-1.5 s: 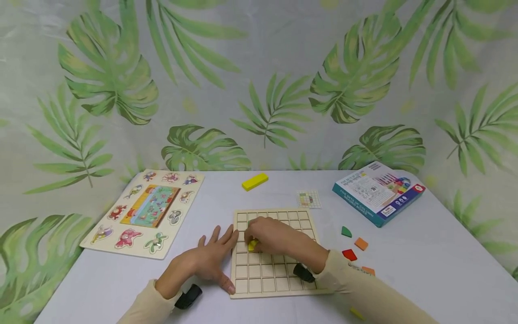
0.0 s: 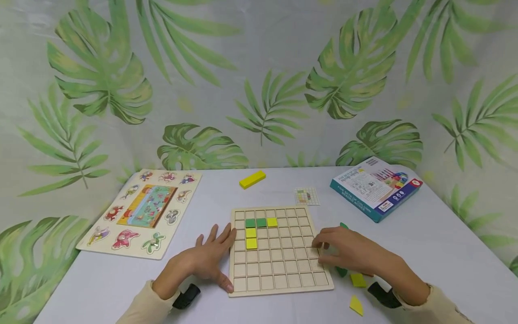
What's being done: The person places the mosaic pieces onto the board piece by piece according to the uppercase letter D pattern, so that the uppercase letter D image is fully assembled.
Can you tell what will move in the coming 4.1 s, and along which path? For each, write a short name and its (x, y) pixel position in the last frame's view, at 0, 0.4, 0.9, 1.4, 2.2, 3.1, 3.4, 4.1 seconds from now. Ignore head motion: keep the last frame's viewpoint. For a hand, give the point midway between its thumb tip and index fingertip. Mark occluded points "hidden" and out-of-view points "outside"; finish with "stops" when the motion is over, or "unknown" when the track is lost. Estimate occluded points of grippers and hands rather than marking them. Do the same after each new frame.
yellow square tile: (358, 280) (358, 280) (358, 279) (343, 265) (273, 254) (253, 252) stops
right hand: (317, 255) (342, 272) (356, 282) (342, 268) (274, 256) (257, 255) (258, 255) (285, 250)

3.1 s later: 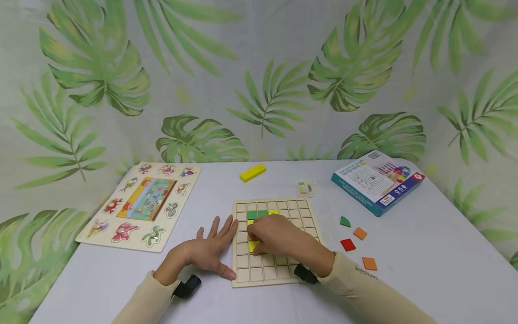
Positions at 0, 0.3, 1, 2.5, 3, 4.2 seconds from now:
orange square tile: (360, 233) (360, 233) (360, 233) (361, 232) (363, 232) (296, 238)
right hand: (258, 249) (258, 250) (286, 244) (359, 233) (363, 234) (300, 236)

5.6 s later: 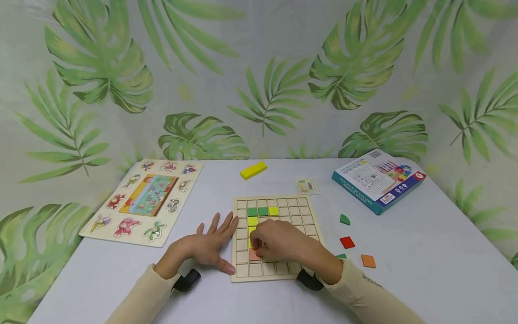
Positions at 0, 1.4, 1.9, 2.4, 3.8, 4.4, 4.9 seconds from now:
orange square tile: (368, 261) (368, 261) (368, 261) (368, 261) (302, 249) (271, 254) (267, 253)
right hand: (260, 251) (304, 253) (344, 253) (366, 264) (303, 249) (273, 256) (271, 258)

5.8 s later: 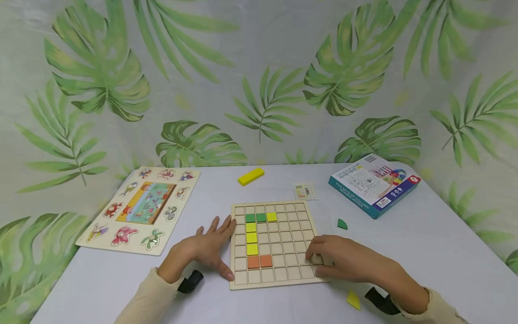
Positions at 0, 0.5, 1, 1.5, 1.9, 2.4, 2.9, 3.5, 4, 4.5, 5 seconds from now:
yellow quarter-circle tile: (353, 300) (353, 300) (352, 297) (352, 292) (322, 261) (288, 248) (281, 254) (278, 260) stops
right hand: (312, 266) (339, 287) (350, 301) (350, 296) (322, 261) (292, 246) (285, 252) (282, 259) (282, 258) (307, 254) (334, 261)

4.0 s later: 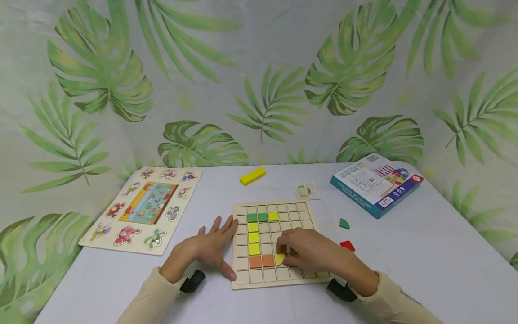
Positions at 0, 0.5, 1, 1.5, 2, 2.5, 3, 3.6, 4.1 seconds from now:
green quarter-circle tile: (341, 266) (341, 266) (341, 266) (338, 260) (319, 244) (294, 243) (290, 245) stops
right hand: (284, 258) (309, 254) (336, 260) (338, 261) (320, 245) (295, 243) (290, 248) (291, 246) (298, 242)

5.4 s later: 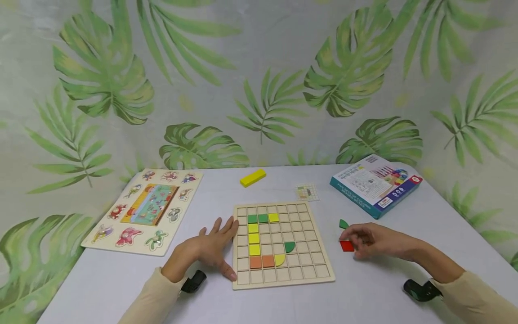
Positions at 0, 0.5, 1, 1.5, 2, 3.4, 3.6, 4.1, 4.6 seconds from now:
red square tile: (346, 246) (346, 246) (347, 246) (336, 245) (296, 236) (288, 235) stops
right hand: (351, 246) (349, 246) (348, 248) (336, 245) (297, 236) (292, 228) (309, 217) (339, 223) (336, 221)

